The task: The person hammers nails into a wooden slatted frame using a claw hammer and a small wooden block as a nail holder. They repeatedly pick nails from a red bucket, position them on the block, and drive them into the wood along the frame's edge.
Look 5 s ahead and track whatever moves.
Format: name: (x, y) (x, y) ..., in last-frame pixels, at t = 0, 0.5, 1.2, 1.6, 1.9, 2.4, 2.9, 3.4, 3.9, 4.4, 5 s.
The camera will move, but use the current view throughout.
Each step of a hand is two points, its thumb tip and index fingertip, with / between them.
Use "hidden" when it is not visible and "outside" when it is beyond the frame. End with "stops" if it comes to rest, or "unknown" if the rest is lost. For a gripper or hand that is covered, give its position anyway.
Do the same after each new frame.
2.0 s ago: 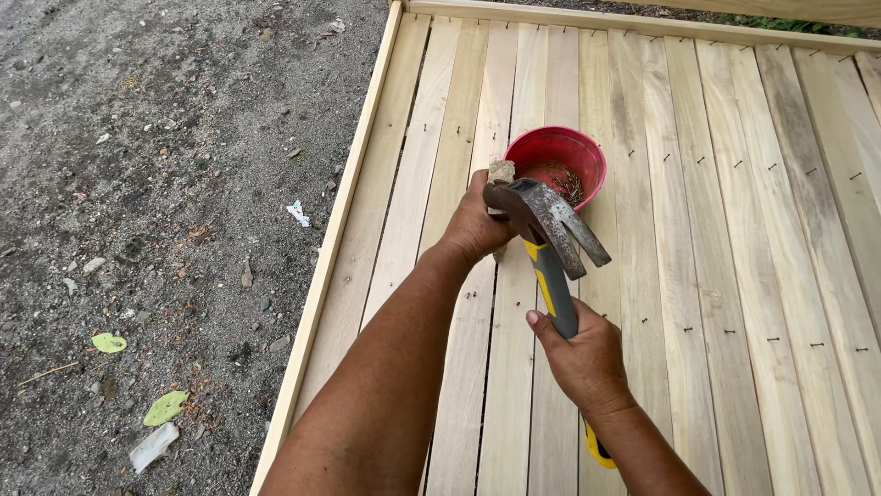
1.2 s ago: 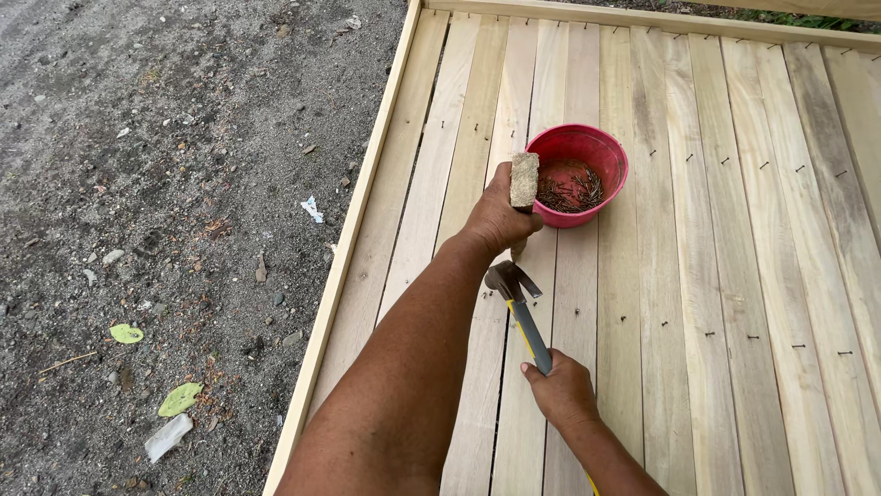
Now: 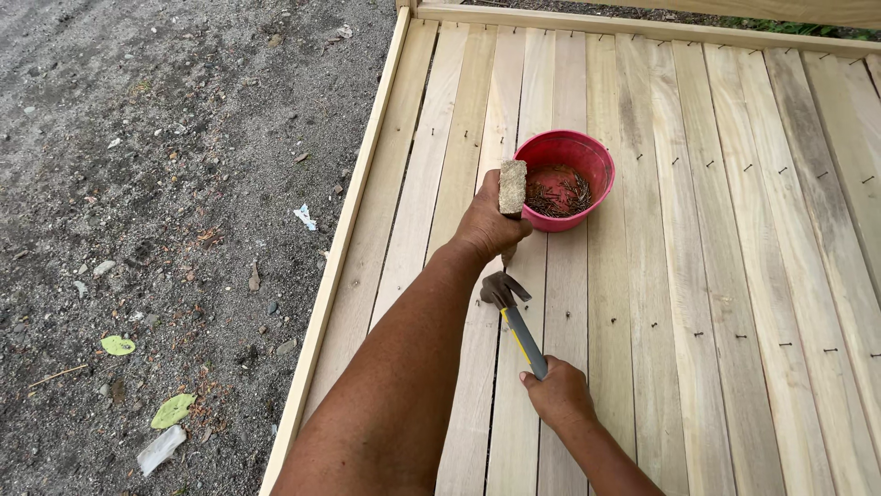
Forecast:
claw hammer with grey and yellow handle: (523, 335) (525, 335) (516, 332) (532, 347) (542, 378) (534, 377) (590, 378) (624, 274) (623, 270) (631, 334) (551, 342)
pointed wooden block: (512, 203) (507, 202) (513, 199) (489, 198) (525, 211) (565, 213) (541, 210) (550, 210) (559, 210) (540, 207) (539, 205)
left hand: (531, 226)/(514, 177) (527, 229)/(511, 180) (531, 222)/(515, 173) (509, 218)/(496, 173) (537, 241)/(524, 191) (578, 241)/(572, 188) (562, 233)/(549, 185) (569, 235)/(555, 181) (576, 229)/(562, 169) (566, 231)/(550, 181) (559, 230)/(541, 185)
right hand: (523, 374)/(535, 376) (522, 373)/(532, 376) (524, 373)/(535, 375) (539, 388)/(548, 389) (549, 407)/(555, 407) (538, 406)/(548, 419) (581, 403)/(593, 417) (598, 301)/(614, 320) (595, 304)/(612, 321) (600, 357)/(612, 376) (553, 379)/(564, 386)

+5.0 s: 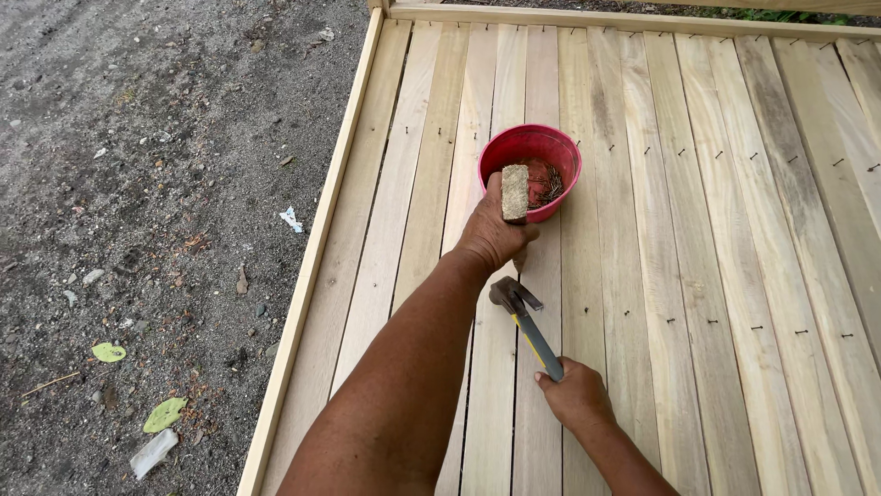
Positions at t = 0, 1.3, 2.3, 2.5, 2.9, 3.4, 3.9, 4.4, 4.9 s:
claw hammer with grey and yellow handle: (535, 339) (541, 334) (605, 353) (597, 357) (604, 368) (633, 327) (663, 263) (661, 277) (634, 352)
pointed wooden block: (515, 207) (523, 206) (605, 221) (598, 180) (567, 207) (575, 212) stops
left hand: (534, 231)/(516, 188) (547, 235)/(526, 184) (595, 246)/(584, 202) (610, 207)/(591, 161) (586, 224)/(566, 184) (591, 231)/(573, 187) (599, 225)/(582, 180) (600, 229)/(582, 181) (595, 228)/(576, 185)
right hand: (538, 375)/(549, 382) (540, 372)/(549, 378) (594, 389)/(605, 399) (590, 394)/(600, 403) (598, 406)/(610, 412) (612, 357)/(625, 371) (634, 299)/(648, 314) (630, 305)/(646, 325) (613, 371)/(624, 381)

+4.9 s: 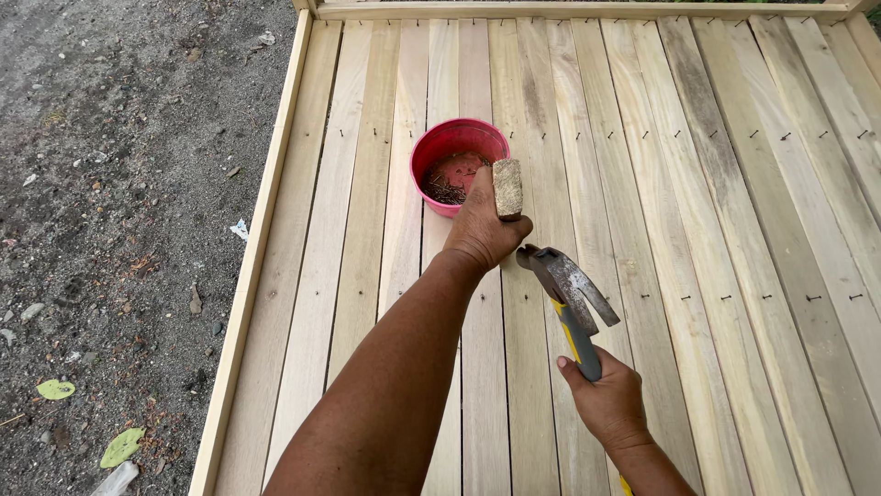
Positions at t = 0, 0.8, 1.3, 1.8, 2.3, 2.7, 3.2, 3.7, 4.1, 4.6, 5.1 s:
claw hammer with grey and yellow handle: (577, 338) (527, 338) (523, 338) (519, 327) (533, 356) (532, 353) (640, 368) (634, 357) (627, 347) (674, 355) (655, 355)
pointed wooden block: (508, 201) (509, 197) (506, 196) (507, 195) (492, 189) (573, 210) (513, 208) (548, 222) (546, 199) (554, 185) (607, 87)
left hand: (524, 221)/(503, 181) (528, 220)/(506, 172) (525, 217)/(504, 176) (525, 218)/(504, 178) (513, 203)/(493, 165) (577, 238)/(553, 189) (529, 225)/(510, 184) (556, 239)/(537, 198) (566, 232)/(537, 178) (556, 204)/(539, 169) (631, 98)/(602, 61)
right hand: (558, 358)/(571, 366) (531, 367)/(540, 370) (530, 371)/(539, 370) (525, 362)/(533, 365) (541, 393)/(549, 390) (543, 390)/(552, 395) (633, 397)/(644, 407) (621, 388)/(644, 404) (639, 391)/(640, 399) (653, 351)/(649, 349) (654, 386)/(676, 393)

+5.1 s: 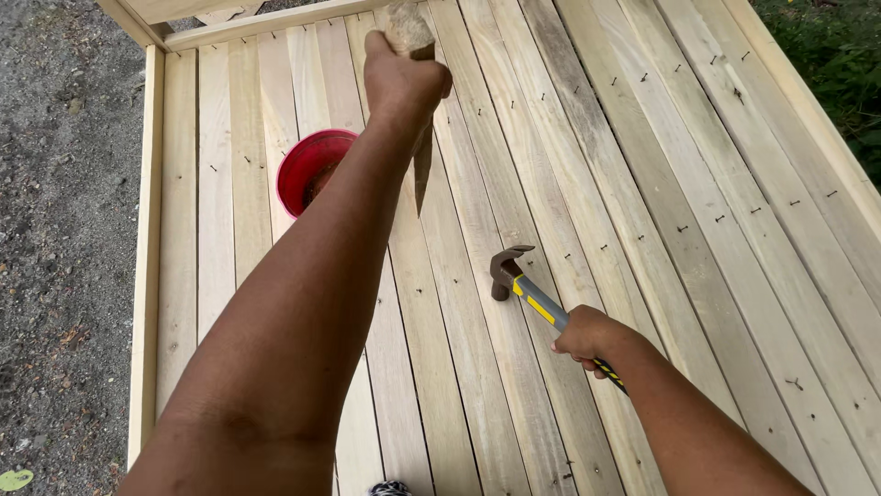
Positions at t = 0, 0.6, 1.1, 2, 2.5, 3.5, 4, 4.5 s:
claw hammer with grey and yellow handle: (551, 314) (709, 273) (804, 259) (775, 217) (764, 217) (787, 226) (790, 230) (786, 241)
pointed wooden block: (417, 76) (701, 112) (778, 119) (770, 114) (790, 119) (805, 121) (825, 114) (870, 121)
left hand: (440, 82)/(406, 50) (731, 134)/(697, 89) (802, 136)/(769, 102) (796, 132)/(768, 103) (806, 141)/(787, 102) (828, 146)/(795, 111) (840, 139)/(809, 105) (876, 149)/(850, 113)
right hand: (555, 343)/(573, 345) (692, 303)/(720, 314) (778, 259)/(805, 291) (769, 230)/(785, 254) (762, 234)/(770, 255) (786, 243)/(800, 261) (782, 243)/(798, 262) (777, 254)/(794, 279)

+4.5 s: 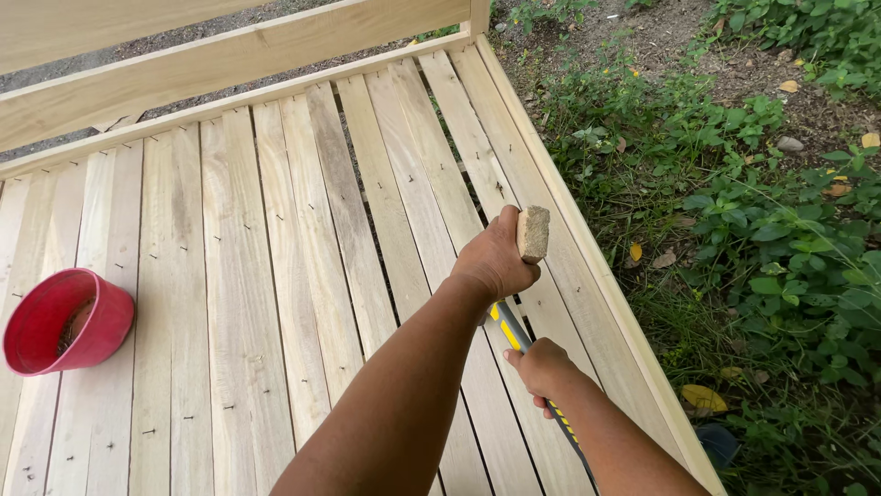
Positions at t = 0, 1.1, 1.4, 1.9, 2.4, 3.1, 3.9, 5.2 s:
claw hammer with grey and yellow handle: (519, 339) (623, 309) (629, 303) (644, 303) (708, 216) (642, 271) (641, 272) (615, 265)
pointed wooden block: (531, 240) (531, 203) (558, 193) (545, 200) (561, 196) (565, 215) stops
left hand: (534, 267)/(519, 231) (565, 208)/(524, 189) (586, 208)/(540, 184) (573, 212)/(538, 191) (589, 230)/(549, 181) (581, 247)/(549, 206) (577, 252)/(546, 210) (586, 244)/(554, 207)
right hand: (507, 354)/(527, 377) (604, 314)/(613, 339) (607, 306)/(617, 329) (623, 307)/(631, 327) (666, 245)/(688, 245) (627, 291)/(640, 281) (621, 298)/(638, 298) (610, 304)/(622, 287)

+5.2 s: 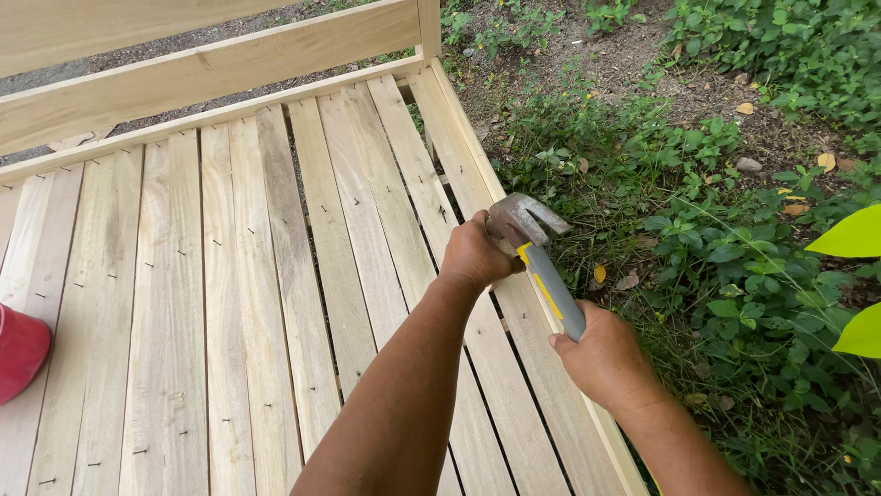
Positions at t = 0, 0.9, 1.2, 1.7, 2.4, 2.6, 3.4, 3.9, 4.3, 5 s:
claw hammer with grey and yellow handle: (555, 292) (556, 375) (577, 341) (575, 357) (578, 352) (557, 365) (596, 327) (594, 346) (587, 346) (572, 384)
pointed wooden block: (501, 240) (505, 235) (508, 234) (508, 234) (508, 234) (506, 236) (512, 232) (512, 233) (513, 235) (540, 299)
left hand: (528, 270)/(497, 232) (525, 269)/(496, 229) (525, 266)/(498, 226) (524, 269)/(498, 228) (525, 266)/(500, 226) (522, 269)/(494, 226) (524, 267)/(502, 224) (526, 269)/(502, 221) (526, 272)/(497, 225) (545, 325)/(546, 281)
right hand: (549, 334)/(563, 315) (547, 411)/(559, 409) (554, 371)/(568, 371) (558, 386)/(570, 380) (560, 381)/(575, 373) (556, 398)/(570, 391) (563, 352)/(577, 359) (567, 370)/(582, 377) (565, 374)/(580, 375) (558, 406)/(569, 400)

